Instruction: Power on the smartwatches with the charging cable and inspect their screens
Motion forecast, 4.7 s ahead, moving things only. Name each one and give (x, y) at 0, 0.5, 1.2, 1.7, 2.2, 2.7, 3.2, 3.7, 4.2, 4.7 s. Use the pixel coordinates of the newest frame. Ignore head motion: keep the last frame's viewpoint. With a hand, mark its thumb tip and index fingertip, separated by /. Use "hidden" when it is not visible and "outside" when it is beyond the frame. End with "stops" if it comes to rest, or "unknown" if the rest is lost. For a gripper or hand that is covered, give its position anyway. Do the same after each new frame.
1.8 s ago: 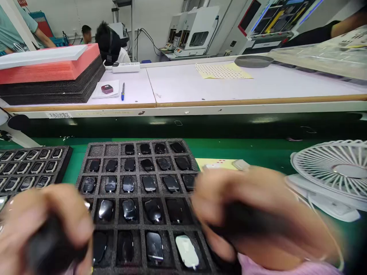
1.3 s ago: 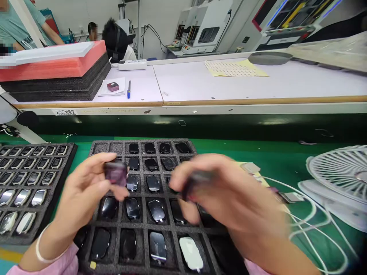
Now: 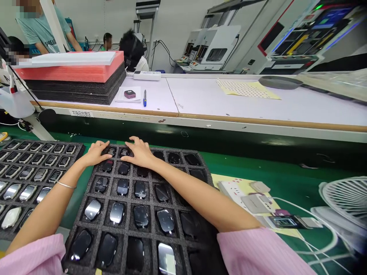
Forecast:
black smartwatch: hidden hidden (138, 150) (139, 158) stops
dark purple smartwatch: (158, 156) (157, 156) (154, 155) (155, 161) (156, 163) stops
left hand: (111, 155)/(111, 142) (147, 155)/(143, 152) (146, 155)/(142, 148) (147, 162)/(144, 151) (149, 163)/(144, 153) stops
right hand: (124, 155)/(125, 144) (155, 157)/(159, 156) (159, 153)/(152, 153) (163, 163)/(149, 157) (165, 166)/(149, 157) stops

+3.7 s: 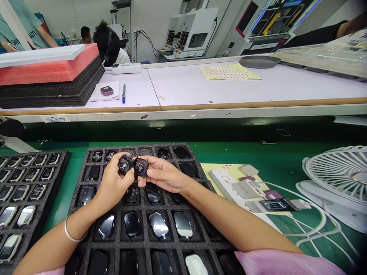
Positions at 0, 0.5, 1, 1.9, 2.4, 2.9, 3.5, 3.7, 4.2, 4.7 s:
black smartwatch: (125, 164) (125, 164) (126, 164) (130, 161) (131, 162) stops
dark purple smartwatch: (141, 167) (141, 166) (141, 166) (145, 160) stops
left hand: (132, 168)/(130, 156) (132, 168)/(130, 156) (132, 168)/(130, 156) (130, 158)/(129, 151) (133, 165)/(131, 154) (134, 166)/(132, 155) (135, 168)/(132, 154) (131, 159)/(133, 157) (135, 167)/(134, 157) (135, 165)/(133, 157)
right hand: (147, 172)/(132, 161) (147, 172)/(132, 162) (147, 172)/(133, 163) (146, 158)/(140, 151) (144, 166)/(140, 153) (144, 166)/(140, 154) (144, 170)/(141, 154) (145, 158)/(141, 155) (143, 162)/(141, 155) (144, 164)/(140, 155)

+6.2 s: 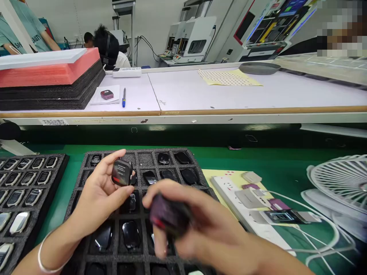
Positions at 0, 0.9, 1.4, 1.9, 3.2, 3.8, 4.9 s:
black smartwatch: (122, 173) (129, 170) (130, 171) (130, 171) (129, 169) (132, 170) (126, 153)
dark purple smartwatch: (146, 180) (151, 168) (151, 170) (150, 170) (148, 169) (149, 168) (152, 151)
left hand: (135, 185)/(126, 151) (125, 165)/(128, 157) (124, 164)/(131, 157) (122, 163)/(130, 156) (137, 179)/(129, 156) (135, 175)/(131, 156) (122, 155)/(127, 133)

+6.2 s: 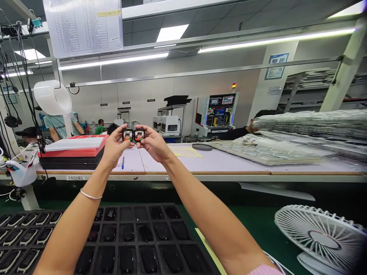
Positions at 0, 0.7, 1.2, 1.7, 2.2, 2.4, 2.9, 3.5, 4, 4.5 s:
black smartwatch: (128, 135) (129, 136) (128, 138) (128, 141) (129, 184) (128, 201) (130, 207) stops
dark purple smartwatch: (139, 135) (140, 136) (140, 138) (140, 141) (141, 184) (140, 201) (142, 206) stops
left hand: (132, 141)/(127, 124) (135, 142)/(128, 124) (135, 144)/(128, 127) (135, 146)/(127, 131) (135, 191)/(129, 173) (134, 208)/(130, 191) (135, 213)/(131, 197) (132, 212)/(131, 200) (131, 209)/(128, 200) (128, 206)/(128, 196)
right hand: (142, 142)/(137, 127) (143, 144)/(138, 128) (142, 147)/(137, 130) (141, 149)/(137, 134) (143, 193)/(137, 176) (142, 209)/(136, 193) (142, 211)/(137, 199) (142, 214)/(138, 202) (144, 213)/(139, 199) (148, 200)/(141, 198)

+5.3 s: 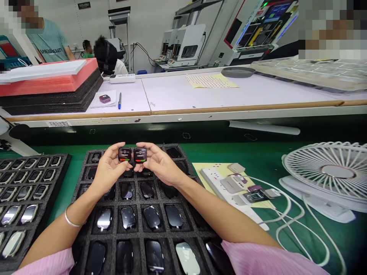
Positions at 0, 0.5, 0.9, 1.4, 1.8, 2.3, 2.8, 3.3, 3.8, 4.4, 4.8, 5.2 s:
black smartwatch: (125, 154) (127, 157) (128, 159) (127, 161) (128, 160) (128, 160) (127, 161) (128, 159) stops
left hand: (131, 162)/(124, 144) (130, 161)/(127, 149) (131, 161)/(128, 151) (133, 161)/(129, 154) (134, 164)/(130, 151) (134, 165)/(129, 152) (135, 164)/(130, 152) (136, 166)/(130, 150) (134, 161)/(130, 151) (132, 160)/(129, 153) (131, 165)/(129, 151) (131, 159)/(127, 148)
right hand: (140, 163)/(137, 146) (142, 164)/(138, 150) (141, 162)/(138, 152) (141, 159)/(137, 154) (141, 162)/(138, 152) (142, 162)/(139, 152) (140, 164)/(139, 152) (141, 163)/(140, 150) (141, 162)/(141, 151) (143, 158)/(140, 152) (144, 161)/(141, 151) (144, 156)/(140, 147)

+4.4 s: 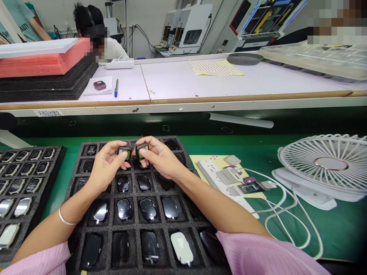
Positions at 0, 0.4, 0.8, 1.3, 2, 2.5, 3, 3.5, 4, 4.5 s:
black smartwatch: (124, 153) (125, 152) (124, 150) (125, 149) (125, 149) (123, 151) (123, 150) (119, 145) (122, 147) (121, 149)
left hand: (128, 153)/(125, 145) (127, 157)/(125, 143) (127, 151)/(123, 139) (128, 156)/(124, 139) (127, 155)/(124, 139) (127, 153)/(124, 141) (123, 150)/(123, 141) (125, 152)/(120, 137) (125, 153)/(125, 139) (161, 150)/(156, 143)
right hand: (139, 151)/(137, 145) (140, 154)/(137, 143) (141, 149)/(136, 139) (140, 157)/(136, 138) (141, 156)/(137, 138) (141, 157)/(138, 138) (140, 153)/(138, 141) (144, 149)/(138, 137) (139, 151)/(136, 138) (168, 147)/(170, 144)

